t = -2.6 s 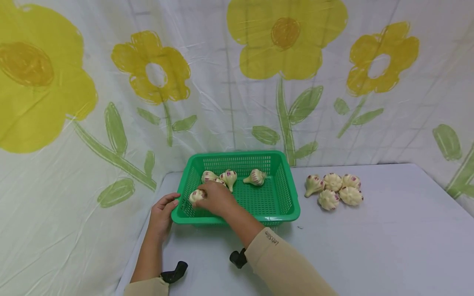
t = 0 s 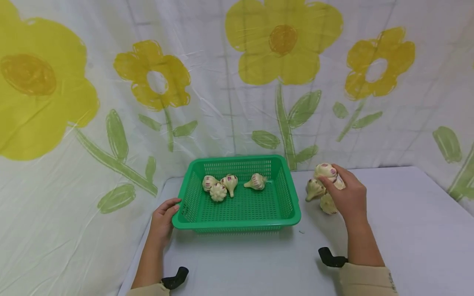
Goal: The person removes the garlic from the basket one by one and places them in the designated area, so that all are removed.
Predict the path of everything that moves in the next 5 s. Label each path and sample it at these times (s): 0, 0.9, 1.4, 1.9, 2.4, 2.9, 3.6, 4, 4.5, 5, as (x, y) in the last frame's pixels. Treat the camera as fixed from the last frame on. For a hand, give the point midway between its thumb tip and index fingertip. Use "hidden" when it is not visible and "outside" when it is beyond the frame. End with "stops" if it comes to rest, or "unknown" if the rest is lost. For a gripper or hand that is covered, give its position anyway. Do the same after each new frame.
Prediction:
white garlic bulb with purple streaks: (325, 173) (376, 187) (376, 195) (374, 197) stops
right hand: (323, 172) (378, 185) (378, 192) (375, 193) (375, 192) (375, 192) (378, 190) (369, 178) (320, 149) (266, 141)

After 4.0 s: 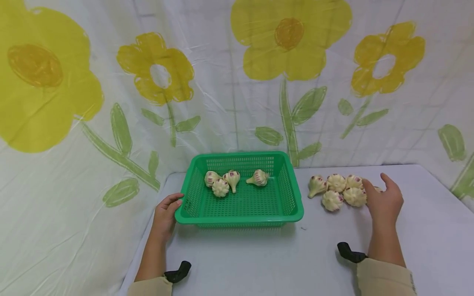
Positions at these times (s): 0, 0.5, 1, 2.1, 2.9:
right hand: (373, 177) (324, 147) (270, 138) (254, 172) (253, 179)

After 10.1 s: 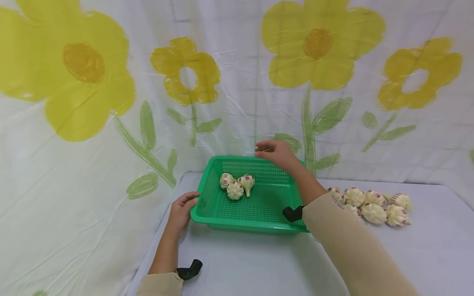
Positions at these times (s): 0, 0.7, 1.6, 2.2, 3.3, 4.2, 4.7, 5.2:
white garlic bulb with purple streaks: (247, 183) (248, 183) (254, 186) (253, 185) (260, 162) (363, 181) (373, 205) (381, 226)
right hand: (253, 151) (237, 176) (247, 186) (248, 188) (256, 162) (359, 180) unknown

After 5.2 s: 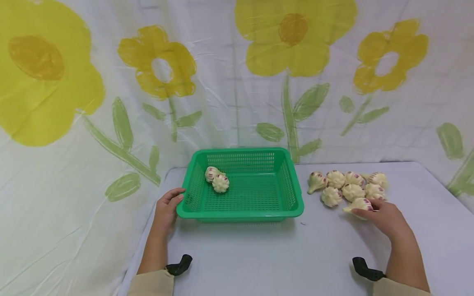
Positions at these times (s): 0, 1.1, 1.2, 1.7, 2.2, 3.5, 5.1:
white garlic bulb with purple streaks: (361, 206) (353, 206) (352, 205) (350, 208) stops

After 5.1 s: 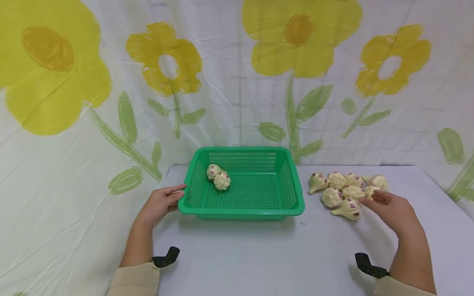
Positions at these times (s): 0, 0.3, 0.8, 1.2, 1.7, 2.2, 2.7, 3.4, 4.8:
white garlic bulb with purple streaks: (222, 181) (222, 181) (222, 181) (222, 181) (222, 181) (222, 183) (223, 183) (239, 162) (379, 195)

